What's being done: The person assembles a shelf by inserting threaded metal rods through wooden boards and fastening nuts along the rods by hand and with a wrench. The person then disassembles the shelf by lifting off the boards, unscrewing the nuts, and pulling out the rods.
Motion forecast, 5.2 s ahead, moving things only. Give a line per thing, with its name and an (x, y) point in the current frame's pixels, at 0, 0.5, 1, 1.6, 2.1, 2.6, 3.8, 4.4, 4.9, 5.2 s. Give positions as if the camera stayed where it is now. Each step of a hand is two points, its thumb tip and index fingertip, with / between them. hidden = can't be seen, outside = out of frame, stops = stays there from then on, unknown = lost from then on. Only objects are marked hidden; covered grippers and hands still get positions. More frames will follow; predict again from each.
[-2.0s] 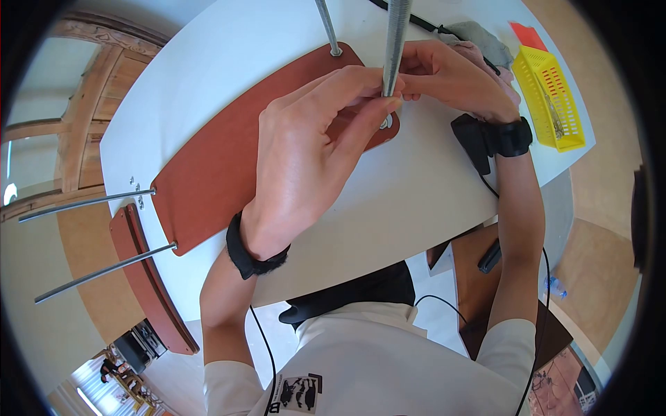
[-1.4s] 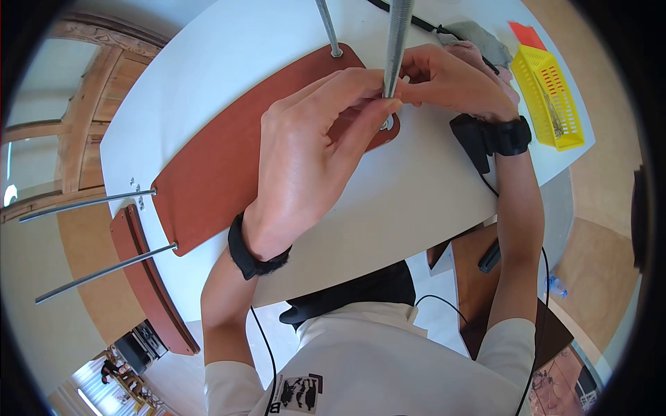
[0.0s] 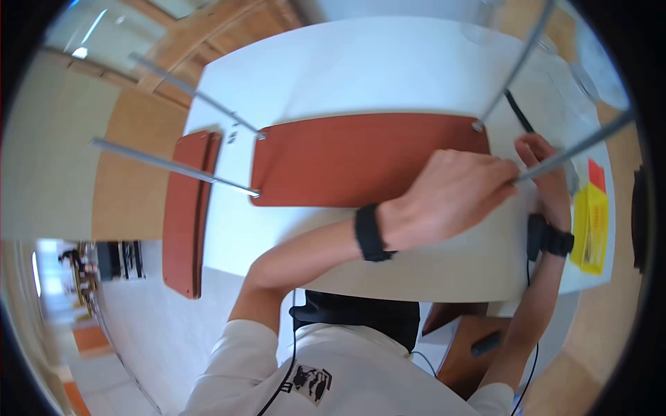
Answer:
red-brown wooden board with corner holes: (184, 213) (184, 213) (184, 213) (189, 217) (182, 216) (179, 216) outside outside hidden hidden
left hand: (505, 192)/(503, 178) (433, 236)/(450, 203) (218, 238)/(226, 222) (164, 282)/(173, 274) (155, 281)/(160, 274) (143, 281)/(150, 274) (24, 145)/(47, 103) (59, 121)/(85, 82) (57, 138)/(81, 131) (56, 157)/(77, 143)
right hand: (520, 147)/(517, 143) (510, 179)/(505, 162) (494, 213)/(489, 198) (506, 201)/(502, 180) (532, 255)/(535, 241) (329, 293)/(320, 279) unknown

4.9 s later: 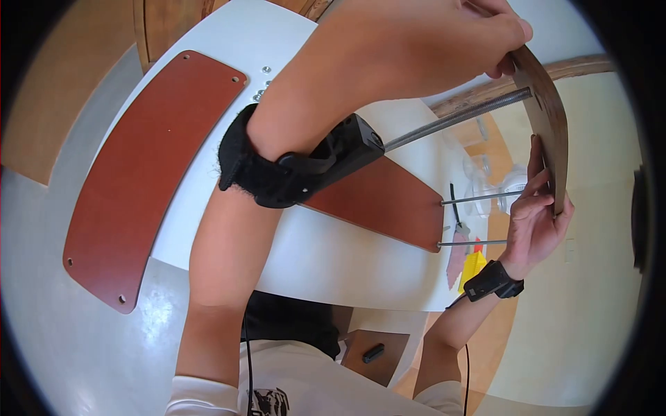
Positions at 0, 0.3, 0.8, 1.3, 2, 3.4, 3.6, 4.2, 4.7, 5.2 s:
red-brown wooden board with corner holes: (554, 130) (554, 131) (558, 112) (560, 116) (546, 134) (544, 209) (535, 192) (523, 127) (513, 143) (514, 141)
left hand: (533, 28)/(515, 69) (541, 42)/(521, 81) outside (445, 20)/(437, 31) (501, 87)/(455, 124) (507, 157)/(530, 147) (499, 140)/(514, 127) (478, 117)/(492, 95) (483, 123)/(500, 106) (478, 115)/(498, 102)
right hand: (564, 194)/(554, 147) (565, 193)/(551, 143) (569, 197)/(548, 138) (565, 204)/(545, 144) (561, 197)/(548, 148) (549, 207)/(538, 197) (522, 236)/(500, 223) (518, 199)/(517, 186) (523, 198)/(526, 183) (526, 206)/(533, 186)

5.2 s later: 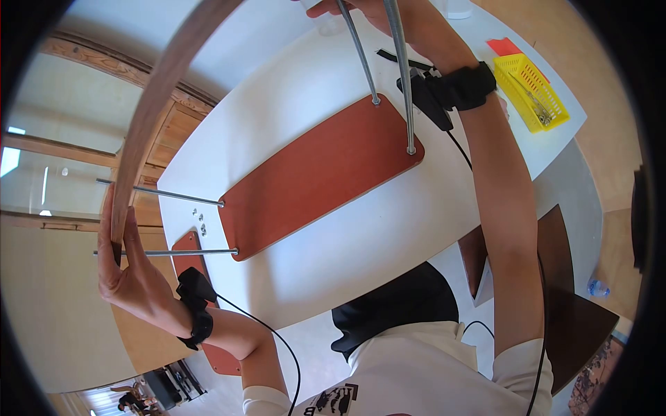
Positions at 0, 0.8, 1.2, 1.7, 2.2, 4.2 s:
red-brown wooden board with corner holes: (187, 44) (202, 37) (183, 37) (210, 47) (210, 54) (279, 139)
left hand: (122, 222)/(108, 200) (126, 209)/(112, 200) (123, 219)/(108, 200) (127, 217)/(113, 193) (127, 221)/(113, 194) (222, 242)/(211, 222)
right hand: outside outside outside outside (392, 5)/outside (446, 76)/(428, 67)

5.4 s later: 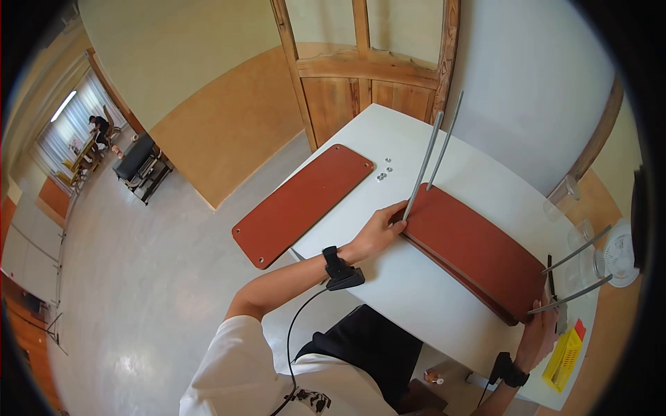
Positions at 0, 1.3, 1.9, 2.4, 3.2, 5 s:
red-brown wooden board with corner holes: (302, 202) (302, 202) (302, 202) (303, 201) (288, 113) (584, 173)
left hand: (405, 221)/(411, 202) (296, 177)/(283, 172) (240, 232)/(231, 230) (255, 241)/(262, 241) (206, 197)/(218, 185) (425, 93)/(409, 53)
right hand: (541, 304)/(550, 293) (536, 286)/(540, 277) (536, 288)/(539, 279) (536, 293)/(541, 284) (550, 304)/(561, 297) unknown

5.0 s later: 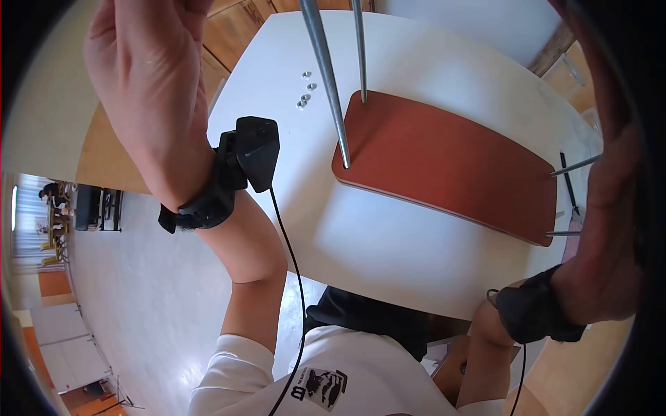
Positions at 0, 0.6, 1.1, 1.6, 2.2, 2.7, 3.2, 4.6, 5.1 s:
red-brown wooden board with corner holes: hidden (587, 53) (585, 48) (561, 27) (528, 73) (523, 63) (483, 18) (478, 8) (502, 55)

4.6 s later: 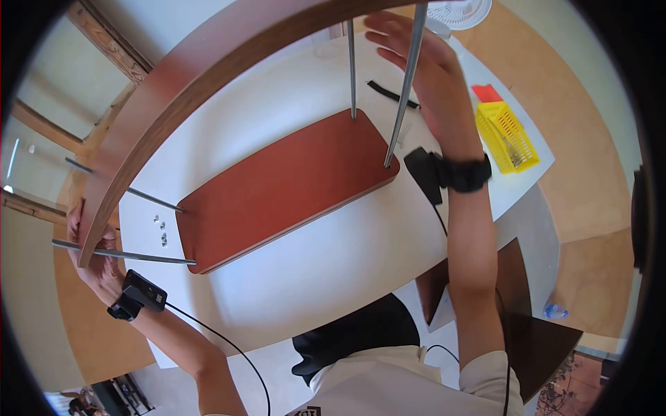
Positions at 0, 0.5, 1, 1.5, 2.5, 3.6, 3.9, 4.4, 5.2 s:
red-brown wooden board with corner holes: (213, 57) (238, 75) (176, 101) (165, 107) (165, 112) (181, 112) (200, 125) (235, 164) (248, 185)
left hand: (77, 210)/(81, 205) (82, 214)/(91, 195) (85, 206)/(98, 186) (82, 203)/(98, 181) (83, 198)/(96, 169) (84, 195)/(92, 168) (92, 193)/(101, 168) (125, 201)/(138, 181) (140, 222)/(168, 206)
right hand: (388, 36)/(367, 22) (424, 17)/(401, 2) (416, 24)/outside outside outside outside (358, 8)/(344, 17) (357, 62)/(337, 69) (339, 81)/(325, 88)

